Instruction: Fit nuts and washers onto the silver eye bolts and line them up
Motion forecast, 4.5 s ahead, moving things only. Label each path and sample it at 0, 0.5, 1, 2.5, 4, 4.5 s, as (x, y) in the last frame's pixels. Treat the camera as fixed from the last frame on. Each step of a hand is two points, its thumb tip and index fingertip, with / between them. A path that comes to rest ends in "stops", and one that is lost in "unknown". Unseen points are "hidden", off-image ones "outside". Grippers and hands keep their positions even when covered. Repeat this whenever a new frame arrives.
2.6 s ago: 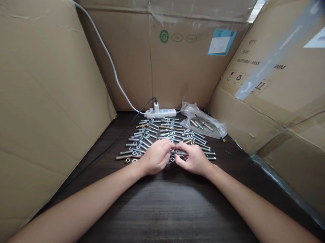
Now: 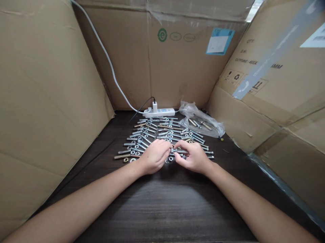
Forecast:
silver bolt: (178, 151) (178, 152) (178, 151) (169, 158) (173, 160) (171, 154)
silver hex nut: (172, 150) (171, 150) (171, 150) (163, 159) hidden hidden
left hand: (170, 150)/(172, 154) (170, 151)/(173, 152) (170, 154)/(173, 150) (165, 152)/(168, 162) (173, 158)/(169, 163) (162, 152)/(157, 159)
right hand: (176, 154)/(175, 151) (175, 155)/(174, 151) (175, 154)/(174, 150) (170, 161)/(163, 154) (167, 166)/(165, 154) (177, 159)/(173, 151)

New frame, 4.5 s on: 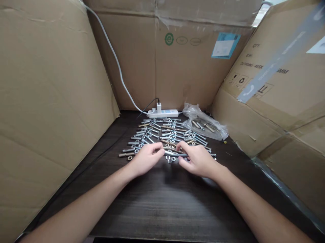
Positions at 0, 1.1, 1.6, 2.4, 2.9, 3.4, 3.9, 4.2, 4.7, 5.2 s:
silver bolt: (174, 154) (168, 159) hidden hidden (172, 161) (175, 161) (176, 162) stops
left hand: (165, 151)/(160, 158) (163, 161)/(162, 161) (171, 171)/(169, 172) (168, 164)/(175, 163) (162, 164)/(167, 171) (164, 165)/(170, 169) (166, 165)/(173, 168) (164, 159)/(170, 163) (158, 149)/(163, 154) (157, 149)/(163, 152)
right hand: (180, 159)/(176, 151) (178, 164)/(178, 165) (176, 159)/(175, 158) (179, 155)/(175, 152) (180, 168)/(174, 169) (182, 161)/(184, 162) (184, 163)/(188, 166) (194, 142)/(197, 147) (201, 128)/(200, 128) (200, 127)/(201, 128)

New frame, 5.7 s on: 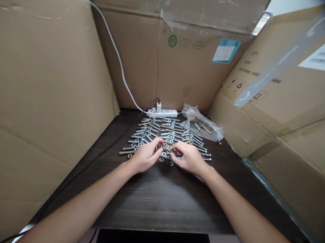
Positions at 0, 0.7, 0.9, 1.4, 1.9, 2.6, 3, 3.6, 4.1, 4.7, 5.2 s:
left hand: (163, 149)/(165, 146) (168, 157)/(173, 154) (168, 158)/(172, 156) (168, 157)/(171, 157) (168, 153)/(165, 163) (167, 154)/(168, 158) (168, 150)/(165, 161) (169, 154)/(170, 155) (169, 153)/(170, 153) (169, 153)/(169, 157) (169, 154)/(171, 155)
right hand: (173, 154)/(171, 153) (170, 158)/(172, 158) (170, 159)/(171, 159) (170, 158)/(169, 156) (170, 161)/(169, 154) (170, 161)/(170, 154) (170, 159)/(170, 154) (172, 160)/(171, 153) stops

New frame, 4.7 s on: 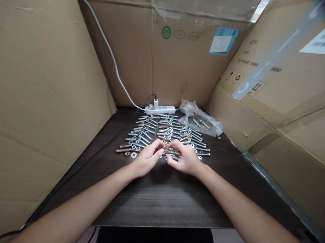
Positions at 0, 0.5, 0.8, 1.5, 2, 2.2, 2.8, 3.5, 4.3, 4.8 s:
left hand: (165, 149)/(165, 153) (164, 151)/(167, 151) (165, 150)/(166, 155) (165, 150)/(166, 157) (165, 150)/(167, 152) (165, 150)/(163, 159) (165, 150)/(166, 152) (165, 150)/(166, 152) (164, 151)/(166, 154) (165, 152)/(164, 157)

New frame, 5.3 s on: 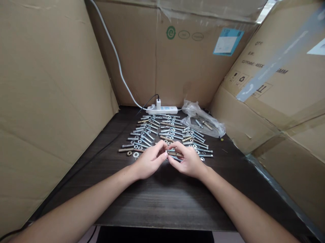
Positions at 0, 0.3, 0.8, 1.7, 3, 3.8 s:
left hand: (168, 153)/(169, 154) (168, 151)/(166, 160) (167, 151)/(168, 154) (170, 151)/(165, 162) (170, 147)/(163, 160) (166, 145)/(161, 156)

